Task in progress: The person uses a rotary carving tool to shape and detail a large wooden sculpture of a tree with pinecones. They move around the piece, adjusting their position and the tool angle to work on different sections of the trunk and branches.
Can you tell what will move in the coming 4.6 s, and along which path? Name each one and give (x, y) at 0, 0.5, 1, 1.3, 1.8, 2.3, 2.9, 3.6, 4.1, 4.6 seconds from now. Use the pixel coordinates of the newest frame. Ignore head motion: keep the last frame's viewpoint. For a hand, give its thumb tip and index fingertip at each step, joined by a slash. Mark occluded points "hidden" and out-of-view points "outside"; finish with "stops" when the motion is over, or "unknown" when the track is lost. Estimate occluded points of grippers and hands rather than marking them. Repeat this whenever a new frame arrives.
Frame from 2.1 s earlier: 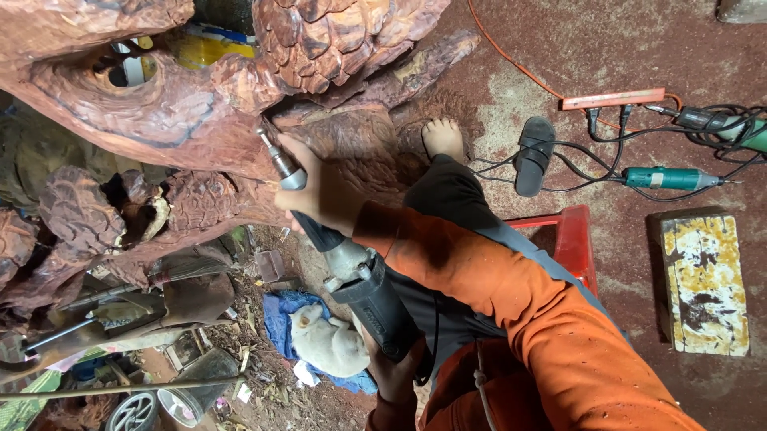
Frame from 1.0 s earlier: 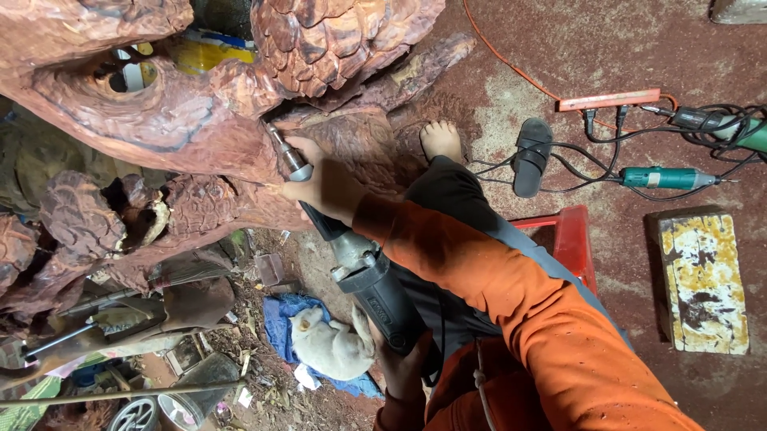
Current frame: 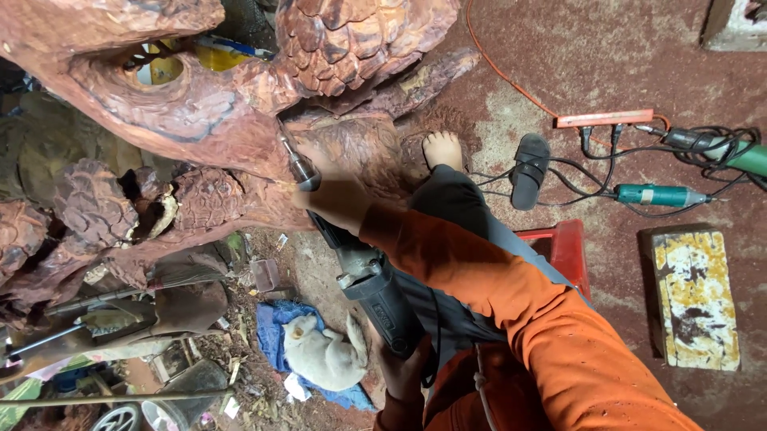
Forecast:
black and silver rotary carving tool: (361, 268) (378, 257) (405, 233) (414, 221) (412, 217) (413, 205) (415, 200) (423, 237) (425, 266) (389, 295)
left hand: (427, 338)/(412, 333) (436, 331)/(389, 295) (462, 320)/(418, 277) (465, 311)/(426, 269) (461, 310)/(421, 263) (466, 295)/(422, 249) (466, 292)/(420, 244) (473, 321)/(429, 262) unknown
right hand: (300, 200)/(303, 198) (321, 183)/(318, 140) (357, 166)/(363, 121) (370, 147)/(375, 114) (368, 141)/(373, 111) (367, 126)/(372, 114) (370, 120)/(375, 112) (373, 152)/(370, 139) (371, 192)/(377, 181) (333, 230)/(337, 214)

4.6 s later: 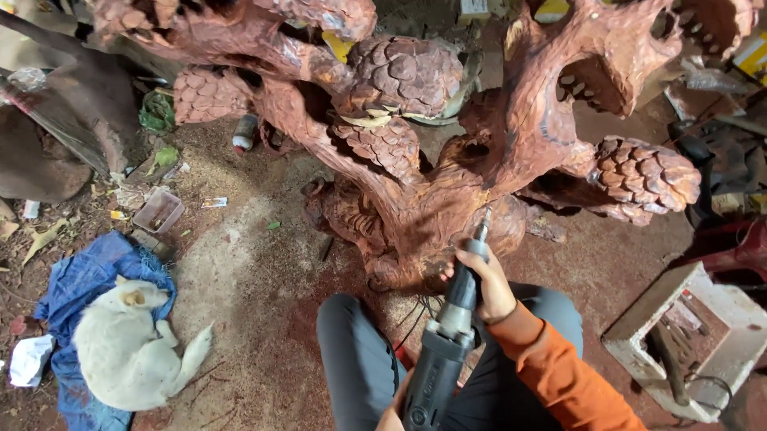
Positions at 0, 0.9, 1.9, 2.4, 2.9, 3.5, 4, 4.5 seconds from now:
black and silver rotary carving tool: (448, 333) (408, 264) (407, 273) (407, 287) (401, 293) (394, 291) (393, 284) (389, 282)
right hand: (458, 251)/(459, 244) (447, 195)/(434, 191) (438, 209)/(426, 203) (423, 220)/(419, 220) (418, 225)/(412, 222) (410, 226)/(409, 226) (415, 220)/(408, 215) (412, 220)/(406, 216)

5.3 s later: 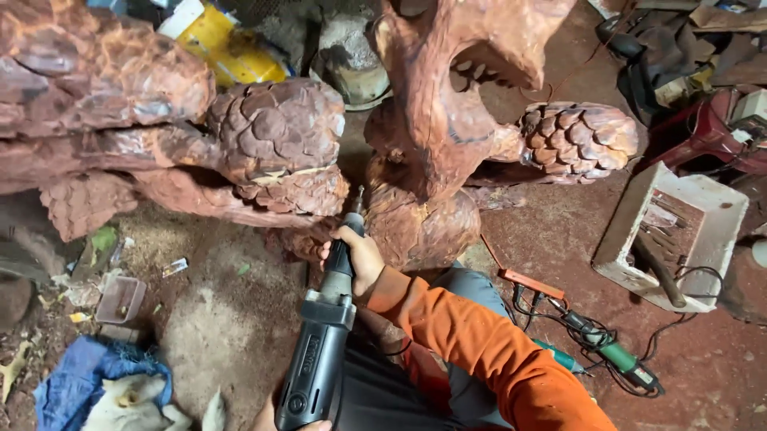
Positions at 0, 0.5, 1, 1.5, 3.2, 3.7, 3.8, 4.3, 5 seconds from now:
black and silver rotary carving tool: (327, 311) (324, 306) (340, 306) (340, 320) (381, 333) (392, 337) (398, 335) (401, 346) (412, 346)
right hand: (338, 234)/(334, 236) (332, 224)/(333, 224) (349, 227)/(344, 232) (348, 240)/(344, 239) (368, 250)/(372, 245) (374, 264)/(368, 233) (380, 263)/(375, 228) (373, 281)/(371, 260) (378, 283)/(372, 258)

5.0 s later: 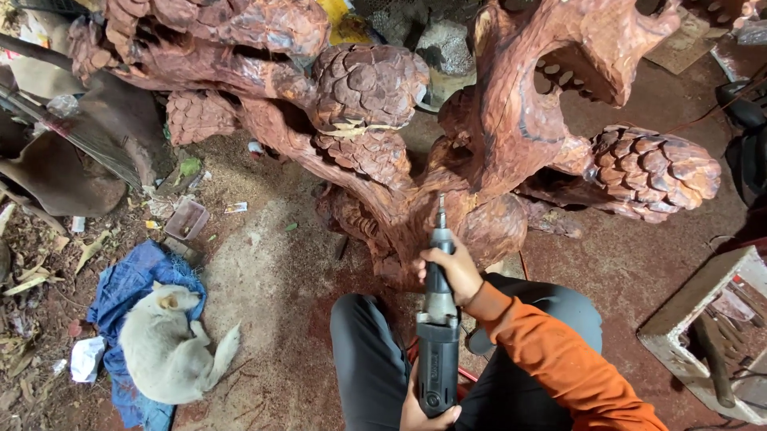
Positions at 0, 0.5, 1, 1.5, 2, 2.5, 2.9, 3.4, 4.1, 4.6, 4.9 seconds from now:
black and silver rotary carving tool: (437, 324) (423, 324) (430, 320) (436, 321) (452, 301) (471, 288) (471, 286) (469, 290) (454, 289) (396, 281) (385, 272)
left hand: (453, 410)/(424, 355) (447, 408)/(419, 359) (450, 405)/(424, 353) (451, 405)/(425, 351) (466, 386)/(439, 330) (485, 373)/(459, 316) (486, 373)/(462, 314) (480, 375)/(454, 316) (465, 375)/(438, 321) (423, 361)/(391, 315) (414, 352)/(381, 309)
right hand: (425, 255)/(426, 233) (406, 259)/(407, 245) (413, 255)/(411, 237) (422, 255)/(421, 233) (439, 229)/(448, 206) (459, 211)/(463, 181) (457, 213)/(460, 173) (460, 215)/(464, 169) (444, 218)/(446, 180) (375, 213)/(375, 190) (363, 204)/(366, 185)

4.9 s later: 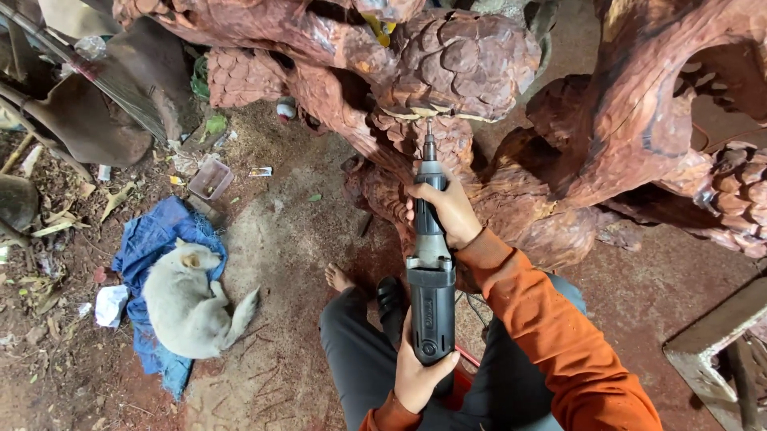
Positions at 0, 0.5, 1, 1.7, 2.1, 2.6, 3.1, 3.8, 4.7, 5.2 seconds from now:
black and silver rotary carving tool: (430, 268) (455, 254) (491, 246) (470, 248) (461, 250) (453, 251) (411, 282) (347, 191) (352, 183) (363, 200)
left hand: (455, 356)/(421, 304) (501, 364)/(460, 304) (554, 375)/(486, 304) (512, 361)/(457, 300) (501, 358)/(451, 299) (486, 360)/(443, 301) (430, 396)/(417, 324) (339, 300)/(343, 259) (357, 292)/(355, 248) (372, 304)/(361, 251)
right hand: (414, 191)/(418, 170) (425, 171)/(422, 169) (444, 162)/(428, 155) (438, 169)/(424, 148) (432, 169)/(420, 146) (430, 172)/(423, 151) (388, 200)/(397, 166) (344, 79)/(350, 71) (343, 75)/(343, 79) (349, 86)/(346, 94)

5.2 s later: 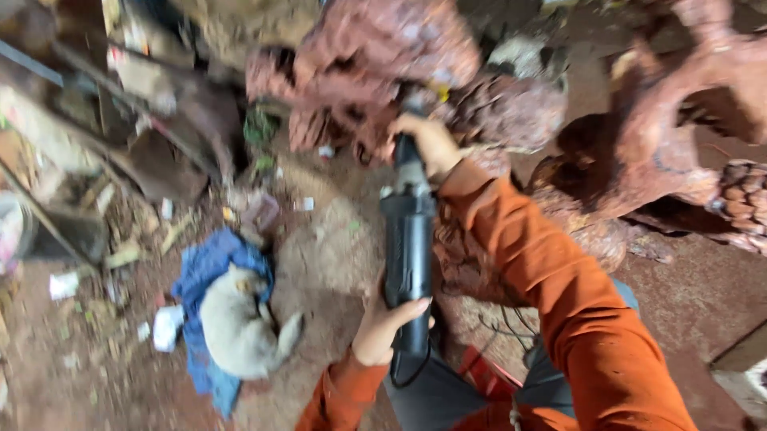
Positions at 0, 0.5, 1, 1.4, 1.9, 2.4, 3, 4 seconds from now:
black and silver rotary carving tool: (410, 215) (418, 221) (416, 235) (415, 239) (399, 233) (410, 243) (367, 223) (373, 223)
left hand: (421, 304)/(407, 260) (438, 317)/(413, 259) (428, 332)/(407, 273) (427, 337)/(408, 278) (401, 332)/(387, 269) (421, 339)/(408, 281) (382, 314)/(373, 270) (397, 307)/(382, 264)
right hand: (399, 123)/(396, 129) (408, 130)/(403, 134) (408, 148)/(411, 131) (407, 154)/(407, 129) (402, 146)/(402, 142) (401, 161)/(404, 150) (348, 132)/(355, 113) (350, 139)/(355, 121)

